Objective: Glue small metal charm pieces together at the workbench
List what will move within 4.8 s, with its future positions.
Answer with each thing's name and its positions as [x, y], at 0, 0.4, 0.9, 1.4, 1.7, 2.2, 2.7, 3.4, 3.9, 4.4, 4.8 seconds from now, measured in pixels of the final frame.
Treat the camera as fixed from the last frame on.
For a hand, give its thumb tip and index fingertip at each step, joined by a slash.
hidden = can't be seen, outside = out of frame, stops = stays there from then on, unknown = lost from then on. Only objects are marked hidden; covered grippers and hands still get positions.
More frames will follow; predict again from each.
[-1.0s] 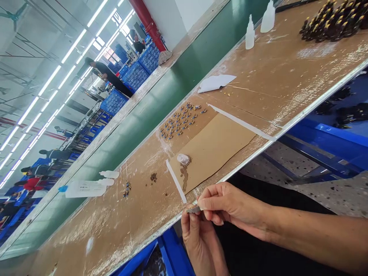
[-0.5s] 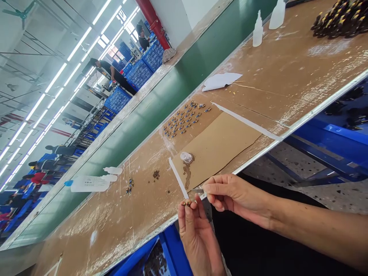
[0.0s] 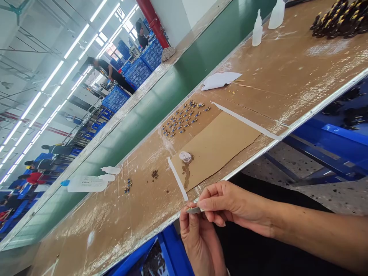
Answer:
small gold and dark metal charm: [192, 207] [192, 208] [192, 205] [182, 217] [182, 208] [197, 205] [197, 203] [198, 203] [200, 211] [198, 211] [196, 209]
white-handled craft knife: [198, 209] [199, 210] [198, 207] [205, 185] [203, 178] [214, 193] [213, 192] [209, 188] [206, 213] [203, 214] [201, 212]
left hand: [191, 214]/[187, 208] [192, 215]/[187, 210] [192, 211]/[186, 208] [183, 217]/[179, 215] [179, 214]/[177, 211] [194, 210]/[192, 205] [196, 207]/[197, 204] [196, 208]/[192, 203] [201, 217]/[195, 212] [198, 217]/[191, 213] [196, 215]/[191, 211]
right hand: [201, 209]/[207, 213] [201, 209]/[207, 214] [200, 207]/[207, 211] [204, 191]/[211, 196] [205, 175]/[206, 180] [197, 202]/[197, 206] [201, 202]/[201, 207] [203, 195]/[196, 193] [209, 220]/[218, 235] [207, 218]/[217, 234] [206, 216]/[215, 229]

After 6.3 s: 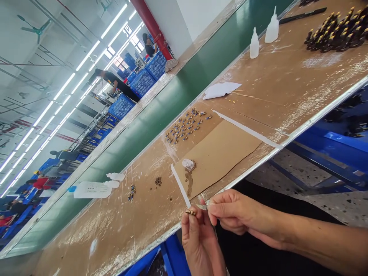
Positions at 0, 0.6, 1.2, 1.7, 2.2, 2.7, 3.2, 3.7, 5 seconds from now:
small gold and dark metal charm: [191, 212] [193, 213] [191, 219] [190, 213] [193, 213] [199, 215] [201, 218] [199, 222] [204, 225]
white-handled craft knife: [206, 207] [211, 207] [216, 206] [208, 208] [201, 210] [202, 210] [201, 215] [199, 215] hidden
left hand: [191, 219]/[189, 217] [197, 218]/[193, 214] [192, 221]/[190, 222] [194, 220]/[189, 215] [192, 214]/[191, 212] [196, 220]/[197, 216] [199, 222]/[196, 218] [197, 223]/[194, 221] [205, 226]/[201, 225]
right hand: [208, 205]/[217, 221] [214, 227]/[197, 219] [215, 211]/[210, 221] [216, 238]/[201, 234] [206, 209]/[206, 225] [203, 213]/[198, 214] [210, 221]/[201, 218] [211, 223]/[200, 222] [210, 204]/[201, 203]

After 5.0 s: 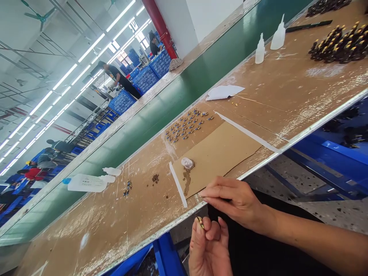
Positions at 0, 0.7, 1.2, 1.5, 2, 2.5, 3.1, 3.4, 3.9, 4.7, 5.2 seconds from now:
small gold and dark metal charm: [201, 222] [193, 218] [194, 219] [194, 220] [195, 219] [194, 219] [195, 219] [196, 218] [194, 215] [205, 235] [205, 240]
white-handled craft knife: hidden [215, 203] [200, 216] [199, 217] [200, 216] [200, 215] [200, 216] [200, 220] [207, 222] [221, 225] [220, 229]
left hand: [202, 224]/[198, 223] [193, 223]/[189, 219] [195, 227]/[187, 221] [194, 227]/[187, 221] [196, 227]/[187, 222] [195, 227]/[188, 221] [194, 226]/[187, 220] [196, 224]/[192, 219] [194, 220]/[190, 213] [205, 241]/[198, 238] [206, 246]/[200, 243]
right hand: [208, 202]/[200, 201] [204, 209]/[200, 213] [201, 219]/[204, 222] [202, 221]/[205, 224] [203, 221]/[208, 226] [201, 218]/[207, 226] [201, 217]/[207, 220] [201, 219]/[207, 221] [203, 204]/[200, 220] [209, 241]/[214, 247] [210, 247]/[218, 253]

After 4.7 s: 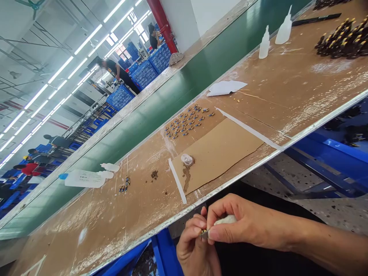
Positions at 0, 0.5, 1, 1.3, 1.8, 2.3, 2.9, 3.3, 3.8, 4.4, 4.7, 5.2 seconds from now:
small gold and dark metal charm: [204, 232] [204, 237] [201, 234] [202, 236] [200, 233] [199, 232] [189, 205] [179, 180] [179, 156] stops
white-handled craft knife: [221, 222] [221, 226] [219, 223] [221, 223] [218, 223] [213, 219] [220, 130] hidden hidden hidden hidden hidden
left hand: [205, 238]/[197, 235] [205, 243]/[200, 240] [199, 239]/[193, 235] [202, 240]/[196, 238] [200, 237]/[194, 234] [199, 235]/[194, 234] [188, 208]/[185, 204] [177, 181]/[173, 181] [178, 155]/[175, 158] stops
right hand: [210, 238]/[214, 244] [211, 244]/[218, 250] [210, 241]/[217, 248] [211, 244]/[215, 251] [208, 240]/[215, 250] [206, 225]/[214, 235] [214, 133]/[212, 134] [212, 127]/[209, 130] [213, 128]/[211, 131] [214, 127]/[212, 130] stops

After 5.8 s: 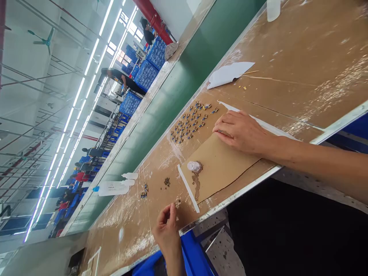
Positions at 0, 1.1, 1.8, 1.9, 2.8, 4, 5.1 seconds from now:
small gold and dark metal charm: [178, 203] [178, 201] [180, 200] [180, 198] [188, 218] [223, 245] [232, 251]
white-handled craft knife: [224, 133] [227, 133] [227, 133] [227, 132] [230, 126] stops
left hand: [175, 205]/[174, 207] [177, 202]/[177, 205] [178, 201]/[179, 205] [178, 200]/[179, 205] [187, 227]/[183, 224] [220, 252]/[224, 256] unknown
right hand: [218, 131]/[217, 135] [218, 132]/[217, 135] [218, 132]/[217, 134] [218, 132]/[217, 134] [213, 171]/[206, 172] [225, 242]/[226, 247] [231, 245]/[228, 247]

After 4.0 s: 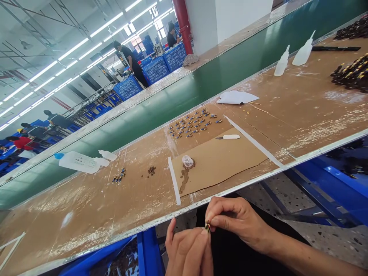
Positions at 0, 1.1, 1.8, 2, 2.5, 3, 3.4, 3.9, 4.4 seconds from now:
small gold and dark metal charm: [208, 227] [215, 233] [213, 230] [208, 227] [206, 226] [205, 226] [206, 220] [209, 219] [207, 216]
right hand: [211, 223]/[209, 229] [215, 227]/[212, 230] [213, 222]/[210, 229] [211, 215]/[207, 219] [209, 225]/[208, 229] [210, 225]/[206, 229] [211, 218]/[206, 220] [215, 217]/[211, 220] [213, 214]/[207, 217]

